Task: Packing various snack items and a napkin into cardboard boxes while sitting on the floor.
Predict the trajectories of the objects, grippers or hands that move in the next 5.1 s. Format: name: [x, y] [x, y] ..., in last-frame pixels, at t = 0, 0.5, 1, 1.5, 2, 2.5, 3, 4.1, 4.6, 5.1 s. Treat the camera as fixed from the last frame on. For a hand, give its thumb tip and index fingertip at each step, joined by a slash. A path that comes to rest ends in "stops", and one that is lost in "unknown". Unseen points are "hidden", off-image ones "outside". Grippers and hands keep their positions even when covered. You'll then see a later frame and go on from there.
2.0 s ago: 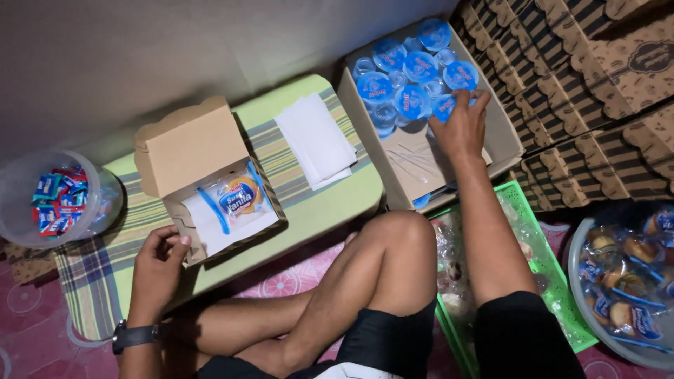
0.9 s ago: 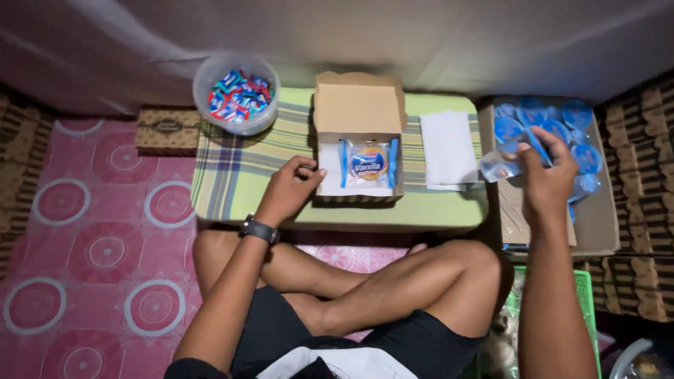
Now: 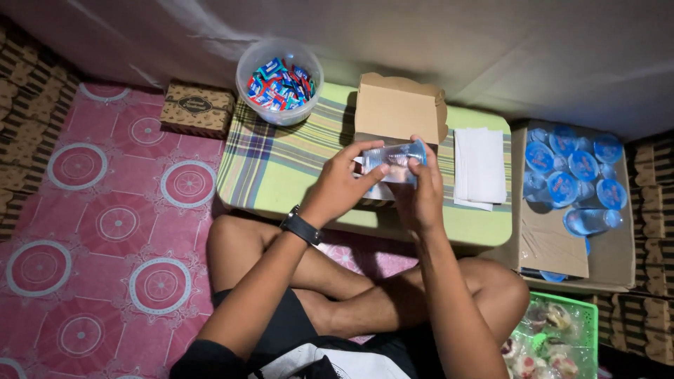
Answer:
sealed water cup with blue lid: [394, 161] [386, 168] [393, 168] [399, 173] [391, 173] [391, 172] [394, 171] [367, 172] stops
left hand: [385, 170]/[379, 142] [389, 184]/[402, 143] [405, 207]/[417, 206] [389, 198]/[383, 167] [387, 189]/[378, 152] [397, 170]/[376, 162] [400, 173]/[378, 158] [361, 166]/[348, 130] [358, 181]/[353, 148] [359, 178]/[357, 149]
right hand: [413, 159]/[416, 136] [387, 192]/[397, 151] [426, 166]/[426, 134] [399, 178]/[415, 138] [381, 197]/[409, 145] [397, 199]/[406, 151] [400, 198]/[409, 144] [369, 162]/[374, 153] [370, 171]/[380, 154] [372, 168]/[376, 153]

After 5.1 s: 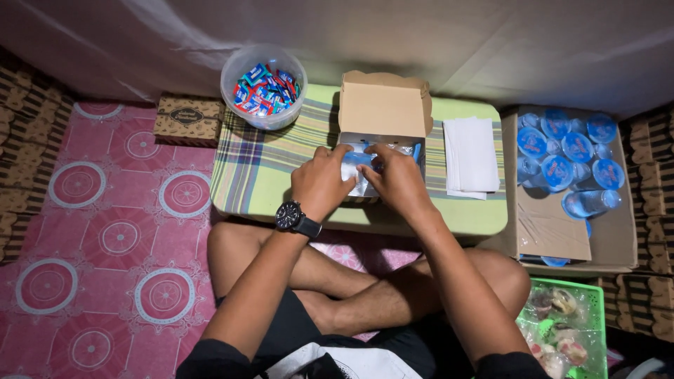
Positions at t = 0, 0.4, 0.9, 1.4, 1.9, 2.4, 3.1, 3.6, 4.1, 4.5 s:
small red and blue wrapped candy: hidden hidden hidden hidden [299, 75] [370, 98] [385, 120] [383, 123] [383, 128] [384, 129]
left hand: [351, 180]/[348, 151] [350, 179]/[346, 150] [252, 70]/[252, 72] [242, 72]/[245, 74] [271, 74]/[281, 68] [354, 108]/[354, 99] [377, 126]/[374, 115] [371, 129]/[372, 121] [370, 133]/[372, 126] [372, 133]/[375, 126]
right hand: [363, 169]/[367, 154] [363, 169]/[367, 151] [366, 194]/[365, 184] [369, 192]/[371, 179] [373, 192]/[374, 180] [381, 155]/[384, 142] [406, 125]/[400, 117] [404, 125]/[396, 118] [404, 126]/[394, 119] [400, 126]/[391, 120]

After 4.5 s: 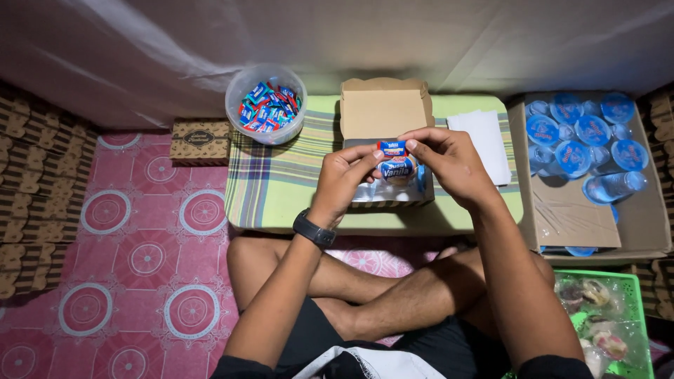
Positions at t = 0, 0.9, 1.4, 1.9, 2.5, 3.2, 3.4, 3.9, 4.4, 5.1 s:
small red and blue wrapped candy: [393, 147] [382, 145] [374, 149] [361, 164] [354, 160] [366, 158] stops
thin clear straw: hidden hidden hidden hidden hidden hidden hidden hidden [576, 203] [459, 128]
left hand: [380, 155]/[383, 147] [383, 151]/[381, 139] [358, 152]/[358, 134] [351, 172]/[349, 151] [350, 171]/[351, 151] [348, 170]/[350, 152] [344, 168]/[345, 151] [344, 165]/[343, 148] stops
right hand: [406, 146]/[397, 141] [391, 151]/[381, 143] [386, 154]/[381, 147] [375, 160]/[371, 160] [366, 158]/[370, 172] [500, 163]/[495, 151] [559, 183]/[554, 179] [556, 227]/[555, 230] [588, 215]/[581, 211] [472, 163]/[467, 148]

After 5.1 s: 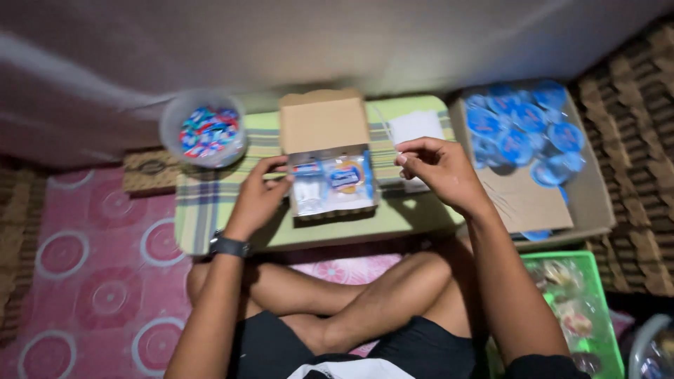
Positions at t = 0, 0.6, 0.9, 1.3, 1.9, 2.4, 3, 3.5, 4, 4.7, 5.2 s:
thin clear straw: [388, 132] [330, 166] [331, 169] [328, 162] [332, 159] [324, 159] [321, 158] [320, 156] hidden hidden hidden
left hand: [289, 181]/[284, 159] [313, 178]/[316, 168] [314, 180]/[318, 171] [306, 161]/[309, 148] [314, 169]/[313, 162] [299, 168]/[308, 159] [292, 167]/[306, 156] [298, 169]/[306, 159] [298, 171]/[305, 161] [294, 177]/[303, 167] [290, 188]/[295, 177]
right hand: [404, 164]/[399, 149] [360, 170]/[352, 166] [352, 159]/[347, 161] [350, 179]/[343, 170] [354, 156]/[354, 155] [348, 161]/[346, 160] [345, 163]/[345, 163] [343, 163]/[340, 156] [345, 161]/[343, 158] [481, 186]/[475, 175] [586, 306]/[582, 295]

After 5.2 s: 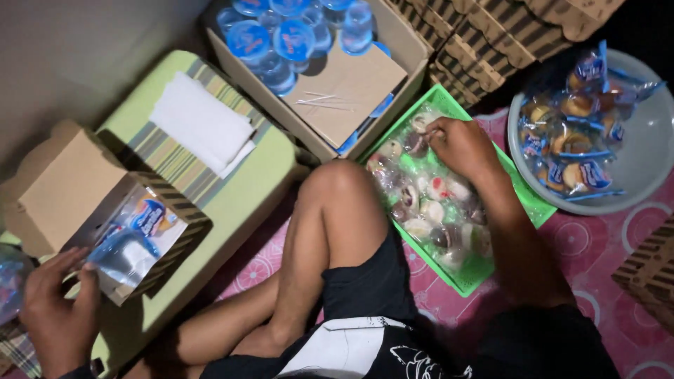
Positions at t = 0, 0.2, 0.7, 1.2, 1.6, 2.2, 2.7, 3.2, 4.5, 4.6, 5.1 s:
chocolate cupcake in clear wrapper: [416, 144] [416, 144] [417, 142] [421, 130] [339, 124] [75, 232] [44, 254] [24, 269] [64, 262] [60, 261] [43, 272]
left hand: [86, 273]/[80, 259] [92, 272]/[82, 261] [92, 272]/[84, 262] [90, 275]/[81, 260] [66, 289]/[59, 272] [47, 301]/[34, 283] [35, 308]/[25, 292] [42, 286]/[42, 246] [68, 296]/[6, 262] [66, 294]/[2, 265] [7, 300]/outside
right hand: [435, 141]/[431, 131] [453, 144]/[450, 135] [414, 156]/[429, 136] [426, 146]/[428, 127] [366, 127]/[347, 112] [108, 202]/[101, 219] [65, 237]/[55, 233] [72, 281]/[23, 239] [110, 237]/[92, 207] [111, 243]/[88, 211] [91, 270]/[86, 227]

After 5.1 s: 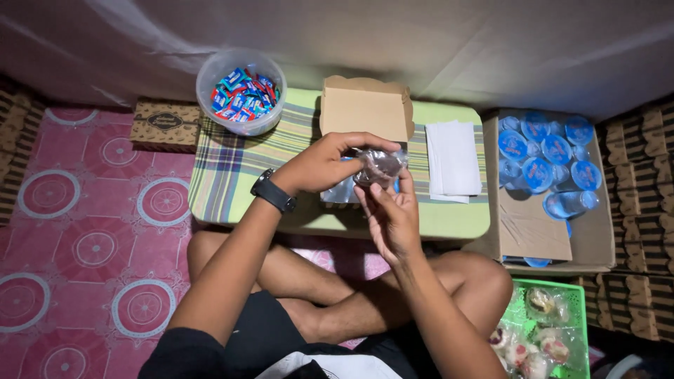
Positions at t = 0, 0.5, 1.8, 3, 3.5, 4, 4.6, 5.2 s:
chocolate cupcake in clear wrapper: [380, 167] [386, 168] [390, 159] [380, 192] [380, 192] [380, 192] [380, 192] hidden
left hand: [360, 163]/[394, 145] [371, 171]/[378, 156] [357, 178]/[377, 155] [345, 160]/[342, 152] [339, 130]/[328, 118] [325, 117]/[333, 117] [321, 148]/[331, 127] [314, 163]/[332, 149]
right hand: [377, 187]/[392, 162] [403, 171]/[395, 176] [396, 180]/[399, 146] [409, 169]/[408, 147] [413, 140]/[414, 132] [415, 124]/[407, 124] [427, 164]/[422, 140] [418, 187]/[407, 163]

